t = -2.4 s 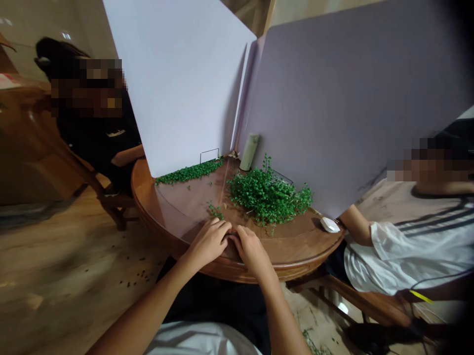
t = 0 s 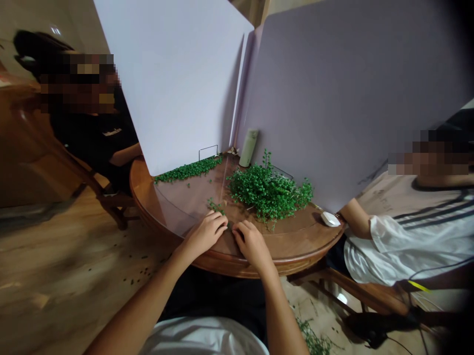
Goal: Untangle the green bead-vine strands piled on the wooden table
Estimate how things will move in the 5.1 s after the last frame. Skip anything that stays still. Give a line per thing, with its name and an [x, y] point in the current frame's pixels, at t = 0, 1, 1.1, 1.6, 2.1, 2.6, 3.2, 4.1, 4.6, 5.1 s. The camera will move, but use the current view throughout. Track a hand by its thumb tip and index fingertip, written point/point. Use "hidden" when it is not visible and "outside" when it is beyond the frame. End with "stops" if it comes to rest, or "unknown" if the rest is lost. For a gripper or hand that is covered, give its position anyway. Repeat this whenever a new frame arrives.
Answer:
green bead-vine sprig: [218, 209] [228, 215] [230, 215] [237, 215] [238, 215] [236, 216] [243, 217] [243, 220] [239, 222] [228, 243]
left hand: [225, 227]/[226, 229] [226, 234]/[228, 238] [226, 235]/[227, 240] [185, 216]/[188, 216] [191, 221]/[194, 212] [239, 244]/[237, 241] [223, 235]/[223, 238] [223, 225]/[226, 229] [229, 232]/[231, 233] [254, 213]/[253, 214]

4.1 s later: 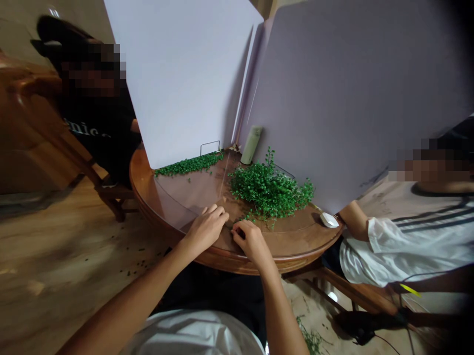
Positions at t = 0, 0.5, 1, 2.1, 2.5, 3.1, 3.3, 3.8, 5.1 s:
green bead-vine sprig: [243, 217] [239, 219] [227, 239] [237, 242] [237, 243] [236, 239] [233, 236] [233, 243] [194, 241]
left hand: [223, 221]/[226, 225] [228, 228]/[231, 229] [254, 210]/[253, 211] [252, 215]/[254, 207] [252, 214]/[255, 208] [252, 215]/[254, 208] [252, 216]/[254, 208] [251, 215]/[254, 207] [219, 212]/[224, 205]
right hand: [236, 231]/[232, 234] [236, 228]/[232, 231] [232, 232]/[229, 234] [243, 246]/[241, 251] [245, 255]/[244, 261] [248, 244]/[245, 245] [239, 236]/[236, 237] [237, 238]/[234, 240] [243, 227]/[241, 229]

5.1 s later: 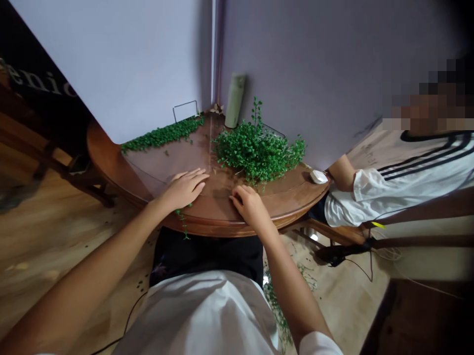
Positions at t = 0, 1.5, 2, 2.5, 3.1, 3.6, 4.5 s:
green bead-vine sprig: [182, 219] [183, 225] [196, 203] [193, 200] [195, 195] [196, 191] [176, 188]
left hand: [205, 185]/[211, 178] [195, 184]/[201, 181] [205, 170]/[210, 168] [189, 174]/[195, 168] [189, 201]/[191, 203] [172, 199]/[176, 201] [170, 197]/[171, 200]
right hand: [232, 198]/[231, 200] [205, 189]/[204, 190] [203, 199]/[201, 197] [194, 199]/[193, 200] [200, 198]/[197, 200] [208, 200]/[205, 204] [211, 191]/[212, 196]

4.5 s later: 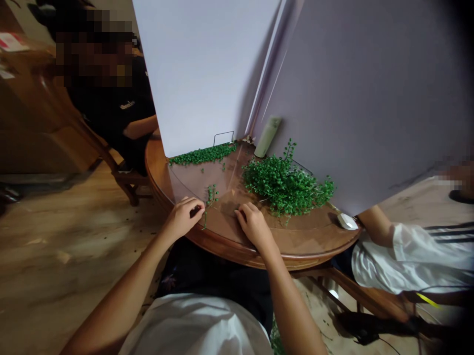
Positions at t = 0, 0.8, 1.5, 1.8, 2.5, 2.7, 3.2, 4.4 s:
green bead-vine sprig: [210, 201] [216, 203] [227, 204] [227, 203] [226, 201] [226, 201] [229, 206] [231, 212]
left hand: [203, 208]/[203, 211] [217, 214]/[217, 217] [226, 216]/[224, 222] [221, 216]/[221, 220] [209, 200]/[211, 196] [209, 201]/[210, 189] [223, 207]/[224, 209] [225, 214]/[228, 217]
right hand: [238, 211]/[238, 215] [231, 217]/[227, 210] [232, 217]/[225, 210] [232, 216]/[227, 208] [233, 215]/[227, 208] [233, 215]/[227, 208] [235, 218]/[227, 211] [240, 212]/[236, 215]

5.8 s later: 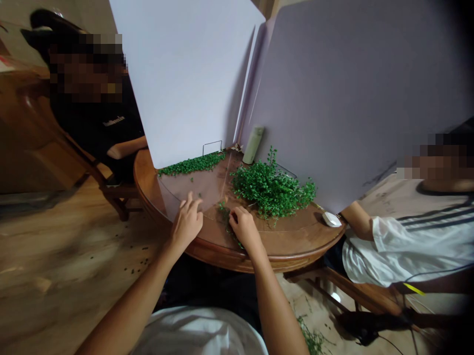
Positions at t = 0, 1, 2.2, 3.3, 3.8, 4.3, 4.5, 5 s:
green bead-vine sprig: [226, 219] [230, 236] [229, 227] [230, 225] [230, 226] [230, 235] [230, 234] [231, 227]
left hand: [197, 211]/[202, 206] [219, 221]/[220, 224] [214, 224]/[215, 227] [193, 209]/[200, 209] [201, 221]/[209, 208] [220, 220]/[222, 220] [220, 221]/[220, 223] [217, 221]/[217, 226]

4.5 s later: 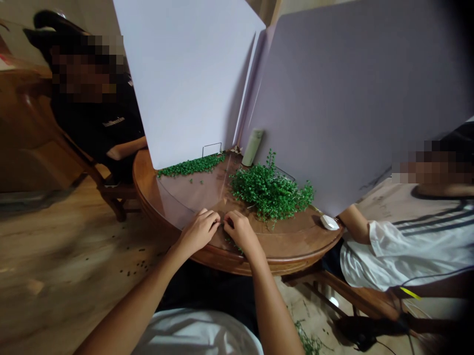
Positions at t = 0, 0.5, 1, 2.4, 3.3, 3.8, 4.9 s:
green bead-vine sprig: [229, 236] [230, 229] [225, 219] hidden hidden hidden hidden
green bead-vine sprig: hidden hidden hidden hidden hidden [249, 219] [233, 225]
left hand: [218, 222]/[219, 225] [216, 223]/[216, 228] [188, 204]/[188, 208] [213, 224]/[213, 227] [217, 232]/[211, 239] [187, 205]/[189, 209] [217, 226]/[216, 228]
right hand: [228, 222]/[224, 225] [226, 216]/[228, 218] [228, 215]/[227, 220] [232, 222]/[234, 224] [250, 230]/[254, 241] [250, 229]/[254, 240] [248, 233]/[249, 236]

